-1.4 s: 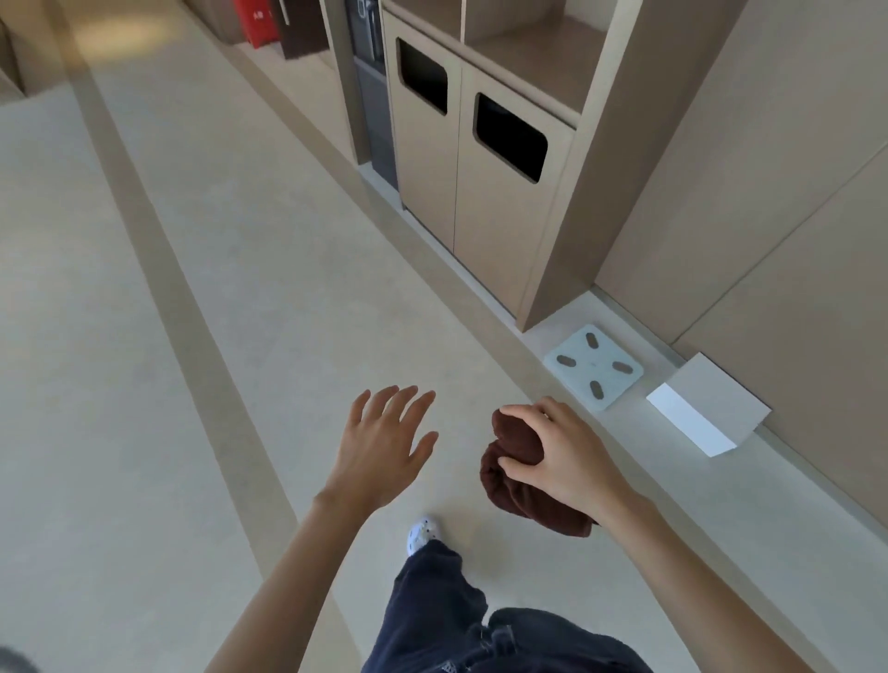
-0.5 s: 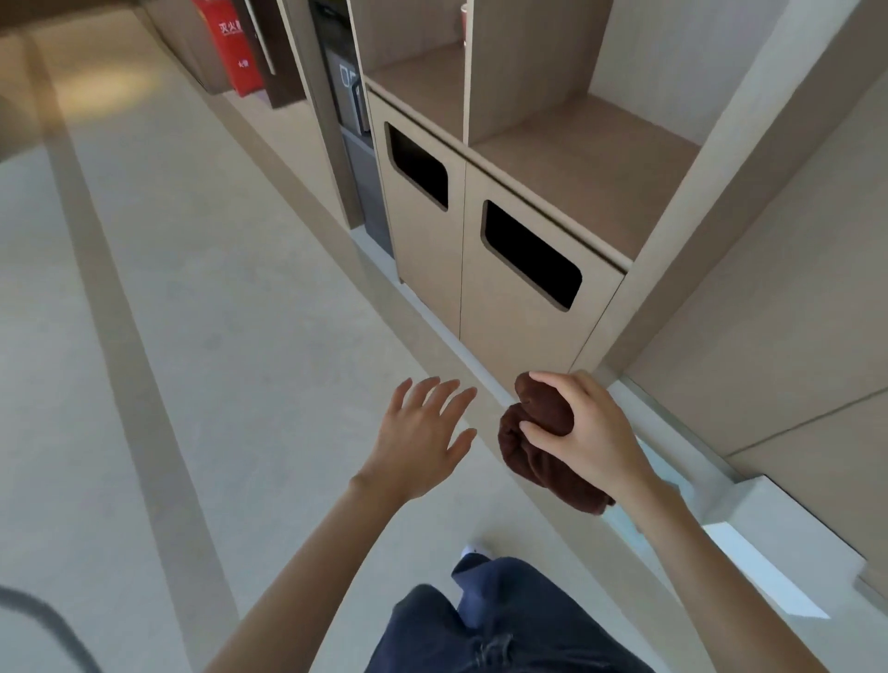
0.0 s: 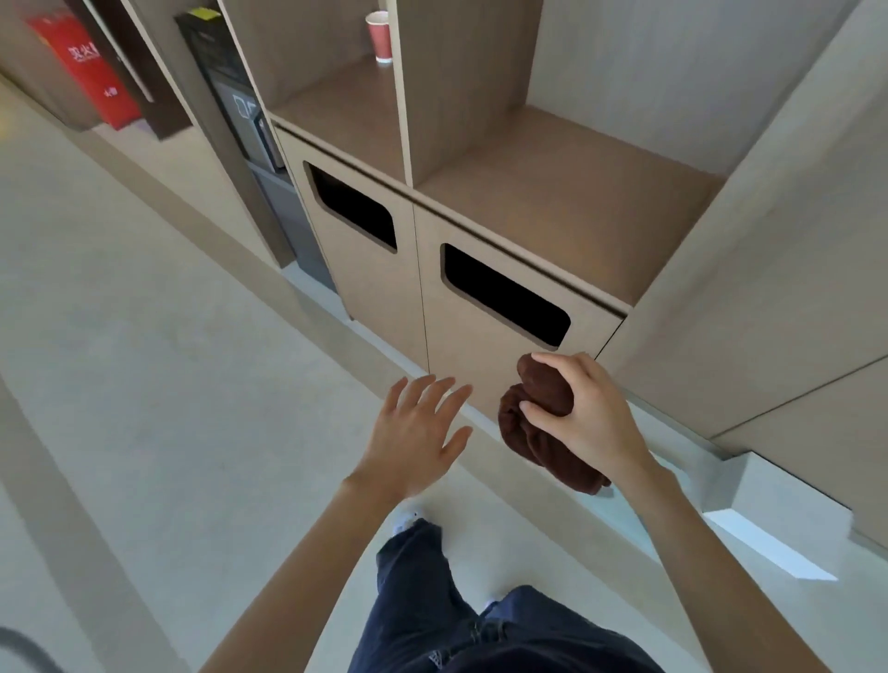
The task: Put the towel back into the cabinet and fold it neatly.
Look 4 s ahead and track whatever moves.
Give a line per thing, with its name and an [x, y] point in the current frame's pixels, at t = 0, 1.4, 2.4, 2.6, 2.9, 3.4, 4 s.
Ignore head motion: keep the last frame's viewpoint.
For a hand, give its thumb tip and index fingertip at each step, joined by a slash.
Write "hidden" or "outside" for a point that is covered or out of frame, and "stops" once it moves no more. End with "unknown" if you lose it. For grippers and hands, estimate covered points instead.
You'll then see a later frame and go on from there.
brown towel: [547, 423] [570, 234] [553, 229] [558, 233] [552, 234] [535, 211] [559, 213]
left hand: [467, 422]/[467, 380] [522, 225]/[532, 207] [530, 220]/[548, 204] [529, 221]/[542, 216] [535, 219]/[543, 211] [525, 174]/[538, 162] [554, 183]/[574, 158]
right hand: [521, 404]/[533, 357] [563, 218]/[585, 196] [577, 237]/[578, 218] [567, 253]/[580, 229] [587, 207]/[584, 202] [554, 204]/[565, 204] [593, 190]/[595, 178]

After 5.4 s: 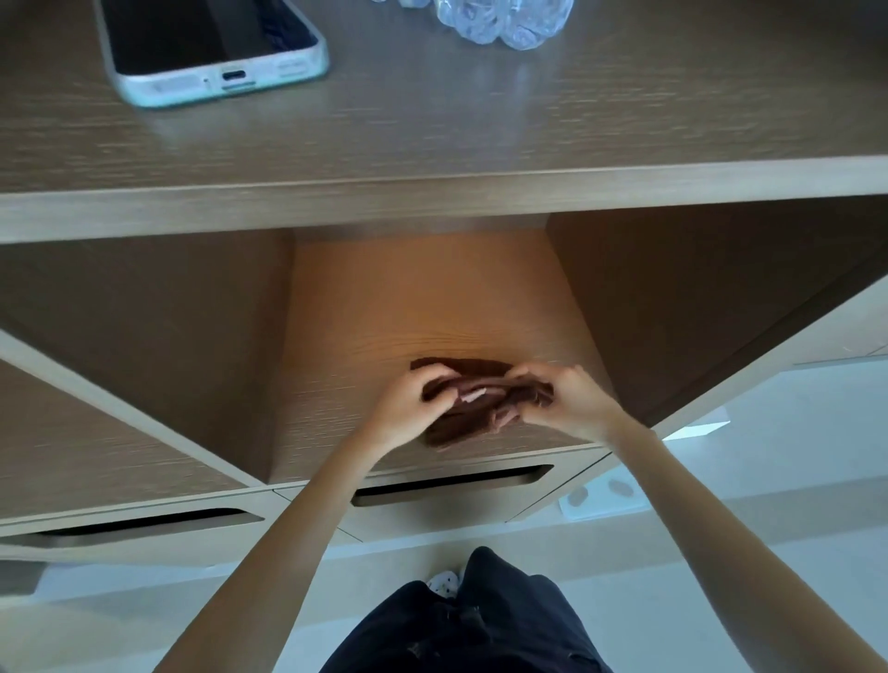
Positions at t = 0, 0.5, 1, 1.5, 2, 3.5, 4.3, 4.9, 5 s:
brown towel: [476, 398] [482, 399] [485, 361] [479, 355] [478, 393] [473, 411] [477, 388] [480, 399] [479, 400]
left hand: [453, 386]/[464, 379] [450, 411]/[471, 376] [457, 366]/[453, 345] [446, 369]/[438, 351] [419, 452]/[433, 445] [428, 387]/[431, 360] [439, 335]/[436, 309] [419, 415]/[429, 418] [412, 436]/[426, 435]
right hand: [520, 412]/[504, 388] [524, 399]/[503, 379] [520, 353]/[509, 336] [524, 379]/[518, 356] [523, 452]/[516, 440] [531, 378]/[535, 359] [516, 343]/[526, 313] [545, 435]/[528, 394] [542, 458]/[526, 409]

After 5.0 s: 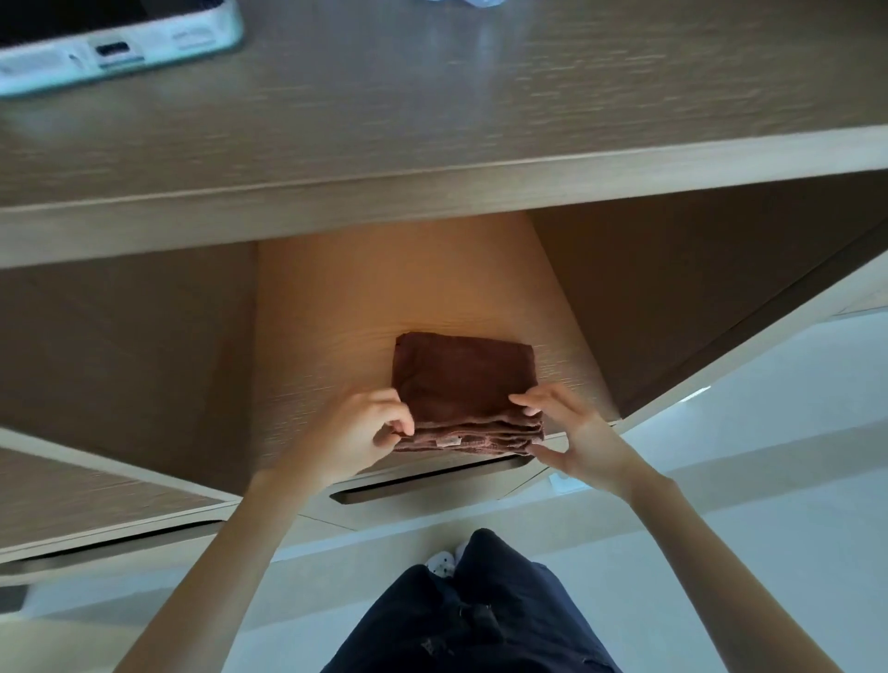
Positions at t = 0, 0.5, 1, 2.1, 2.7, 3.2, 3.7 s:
brown towel: [465, 393] [464, 395] [465, 394] [508, 347] [517, 321] [498, 246] [491, 228]
left hand: [397, 435]/[411, 433] [407, 422]/[413, 435] [423, 432]/[424, 371] [478, 384]/[487, 347] [500, 389]/[491, 345] [493, 305]/[478, 264] [483, 279]/[471, 246]
right hand: [531, 448]/[513, 399] [515, 470]/[513, 457] [499, 408]/[505, 357] [569, 383]/[535, 349] [533, 374]/[540, 340] [509, 287]/[517, 259] [494, 271]/[508, 239]

